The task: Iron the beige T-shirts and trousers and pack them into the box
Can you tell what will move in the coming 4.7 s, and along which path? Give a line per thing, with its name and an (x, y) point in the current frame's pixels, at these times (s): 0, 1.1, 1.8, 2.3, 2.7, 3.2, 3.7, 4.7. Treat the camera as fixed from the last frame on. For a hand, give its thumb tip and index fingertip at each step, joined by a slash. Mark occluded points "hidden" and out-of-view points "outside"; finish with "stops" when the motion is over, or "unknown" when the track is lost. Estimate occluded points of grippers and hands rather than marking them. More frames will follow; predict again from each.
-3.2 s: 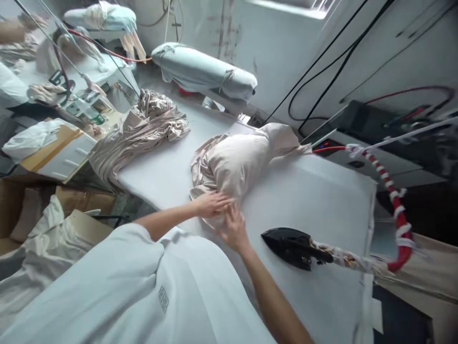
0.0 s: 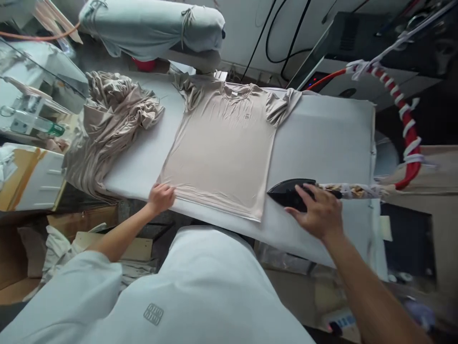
black steam iron: (293, 194) (168, 172) (177, 165) (317, 144) (310, 148) (310, 148) (310, 148) (248, 185)
beige long-sleeved T-shirt: (223, 151) (231, 136) (221, 137) (220, 159) (220, 157) (207, 218) (233, 197) (217, 198)
left hand: (179, 190)/(182, 185) (191, 105)/(192, 110) (182, 102)/(179, 99) (164, 181)/(164, 187) (163, 176)/(162, 169) (143, 271)/(151, 266) (228, 161)/(224, 170) (239, 154)/(240, 153)
right hand: (281, 210)/(287, 200) (154, 179)/(164, 182) (170, 166)/(180, 166) (323, 127)/(329, 137) (259, 190)/(257, 182) (217, 280)/(213, 271) (347, 188)/(337, 192) (241, 178)/(251, 181)

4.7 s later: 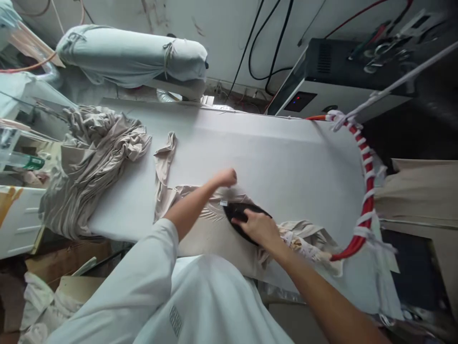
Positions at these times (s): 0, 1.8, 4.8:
black steam iron: (245, 220) (245, 193) hidden
beige long-sleeved T-shirt: (213, 234) (203, 228) hidden
left hand: (232, 183)/(232, 182) (163, 257)/(163, 259) unknown
right hand: (237, 215)/(247, 215) (224, 193)/(238, 195) unknown

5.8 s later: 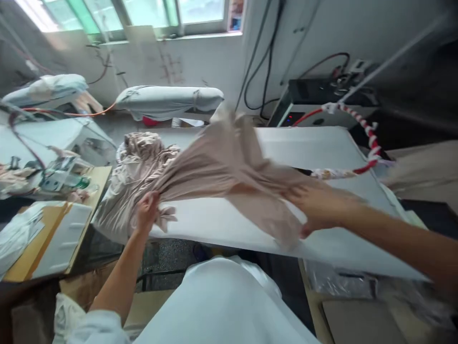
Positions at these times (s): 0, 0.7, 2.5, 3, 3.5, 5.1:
black steam iron: (303, 173) (303, 173) (303, 173) (279, 164) (261, 186) (339, 204)
beige long-sleeved T-shirt: (229, 172) (237, 199) (186, 209) (194, 207) (189, 210) (254, 171)
left hand: (163, 194)/(163, 201) (291, 202)/(286, 200) (150, 238)/(149, 237) (283, 195)/(276, 190) (173, 194)/(168, 201) (259, 207)/(260, 196)
right hand: (281, 217)/(281, 200) (323, 223)/(326, 232) unknown

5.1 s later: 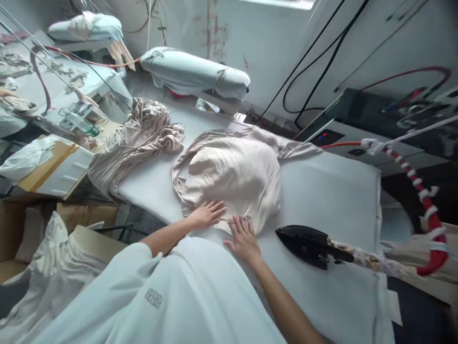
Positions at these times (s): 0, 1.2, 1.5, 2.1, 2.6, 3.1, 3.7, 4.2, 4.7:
black steam iron: (306, 245) (306, 245) (306, 245) (306, 245) (306, 245) (294, 210) (203, 209) (195, 171) (195, 189)
beige long-sleeved T-shirt: (233, 177) (236, 179) outside (226, 165) (229, 181) (228, 175) (236, 167) (230, 155) (225, 154)
left hand: (221, 212)/(229, 203) (190, 30)/(186, 34) outside (161, 167)/(165, 159) (160, 196)/(166, 188) (272, 260)/(275, 240) (169, 171)/(169, 174) (210, 129)/(213, 130) (207, 130)/(204, 126)

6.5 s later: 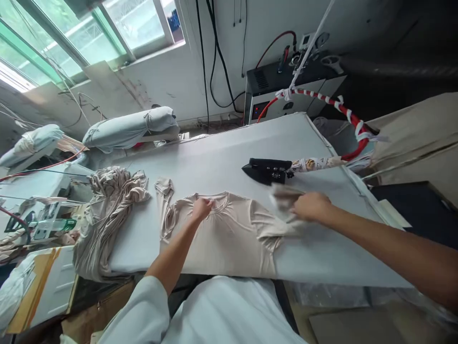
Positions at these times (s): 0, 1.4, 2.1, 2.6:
black steam iron: (268, 171) (241, 208) (244, 224) (238, 196)
beige long-sleeved T-shirt: (222, 234) (215, 237) (219, 232) (207, 226)
left hand: (216, 200)/(213, 209) (223, 201)/(224, 203) (233, 195)/(233, 186) (191, 198)/(193, 198)
right hand: (274, 203)/(283, 206) (232, 200)/(241, 204) (229, 221)/(241, 223) (227, 186)/(238, 190)

